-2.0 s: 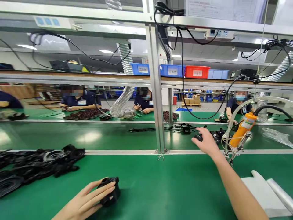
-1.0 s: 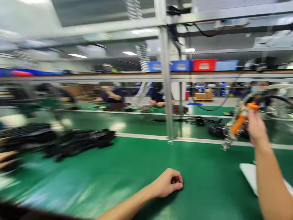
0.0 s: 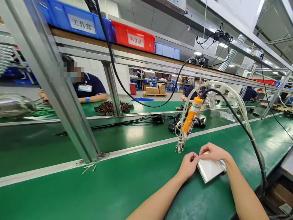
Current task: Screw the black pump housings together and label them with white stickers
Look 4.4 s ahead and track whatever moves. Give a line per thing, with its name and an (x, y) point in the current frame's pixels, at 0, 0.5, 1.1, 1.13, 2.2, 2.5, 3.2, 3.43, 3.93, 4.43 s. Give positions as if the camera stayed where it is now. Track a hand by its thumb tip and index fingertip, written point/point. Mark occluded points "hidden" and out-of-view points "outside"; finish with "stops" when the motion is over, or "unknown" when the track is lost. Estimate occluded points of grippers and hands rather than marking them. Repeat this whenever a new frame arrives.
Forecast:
white sticker roll with backing strip: (211, 168) (208, 164) (205, 164) (205, 163) (206, 156) (205, 160) (204, 160) (202, 158) (201, 158) (202, 154)
left hand: (199, 157)/(198, 162) (196, 153)/(195, 158) (193, 153)/(194, 158) (193, 153)/(194, 158) (204, 160)/(193, 145) (204, 156)/(199, 145) (201, 151)/(197, 140) (196, 144)/(192, 137) (199, 145)/(195, 140) (201, 149)/(198, 144)
right hand: (201, 158)/(200, 159) (199, 153)/(199, 153) (203, 151)/(202, 150) (203, 151)/(202, 150) (211, 131)/(208, 133) (211, 131)/(205, 133) (205, 145)/(199, 139) (203, 143)/(200, 135) (202, 144)/(198, 138) (205, 138)/(201, 137)

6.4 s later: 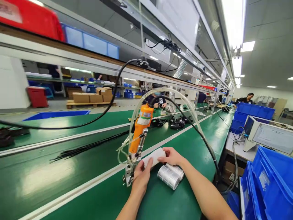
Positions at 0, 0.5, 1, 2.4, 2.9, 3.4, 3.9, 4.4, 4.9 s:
orange electric screwdriver: (141, 130) (141, 130) (141, 130) (141, 130) (141, 130) (141, 130) (141, 130) (141, 130) (123, 148)
white sticker roll with backing strip: (163, 167) (167, 166) (165, 169) (159, 183) (160, 184) (155, 189) (171, 193) stops
left hand: (153, 158)/(151, 157) (152, 156)/(149, 153) (156, 158)/(152, 156) (159, 171)/(155, 171) (163, 171)/(159, 172) (159, 171)/(158, 172) (154, 165)/(153, 160) unknown
right hand: (157, 161)/(158, 156) (158, 158)/(158, 155) (157, 158)/(157, 156) (164, 164)/(163, 162) unknown

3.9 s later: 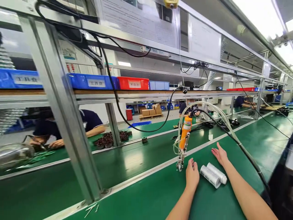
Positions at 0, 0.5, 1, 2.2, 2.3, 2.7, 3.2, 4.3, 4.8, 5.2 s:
orange electric screwdriver: (185, 133) (185, 133) (176, 144) (176, 134) (174, 134) (165, 141) (187, 132) (170, 136) (167, 140) (189, 129)
left hand: (196, 162)/(194, 158) outside unknown

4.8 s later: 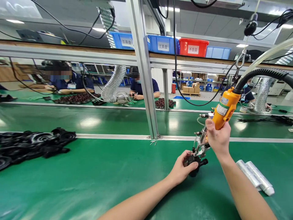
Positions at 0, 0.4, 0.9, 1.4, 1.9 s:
orange electric screwdriver: (222, 113) (255, 109) (247, 109) (226, 111) (227, 112)
left hand: (198, 164)/(196, 158) (198, 166)/(190, 152) (198, 164)/(196, 147) (199, 165)/(197, 148) (199, 167)/(196, 149)
right hand: (206, 120)/(211, 120) (238, 114)/(236, 110) (231, 115)/(228, 111) (210, 120)/(215, 123) (212, 118)/(215, 118)

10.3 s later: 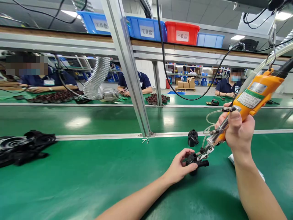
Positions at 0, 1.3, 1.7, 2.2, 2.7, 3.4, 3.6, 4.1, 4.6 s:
orange electric screwdriver: (246, 103) hidden (227, 107) (237, 107) (231, 108) (224, 110) (228, 109) (239, 110) (224, 118)
black pump housing: (194, 163) (193, 164) (194, 165) (194, 166) (193, 164) (193, 165) (193, 165) (180, 139) (180, 139)
left hand: (198, 166)/(195, 154) (197, 165)/(194, 148) (198, 166)/(196, 148) (196, 165)/(189, 154) (199, 170)/(195, 156) (199, 170)/(196, 157) (199, 170)/(194, 157) (187, 158)/(177, 138) (184, 163)/(179, 141)

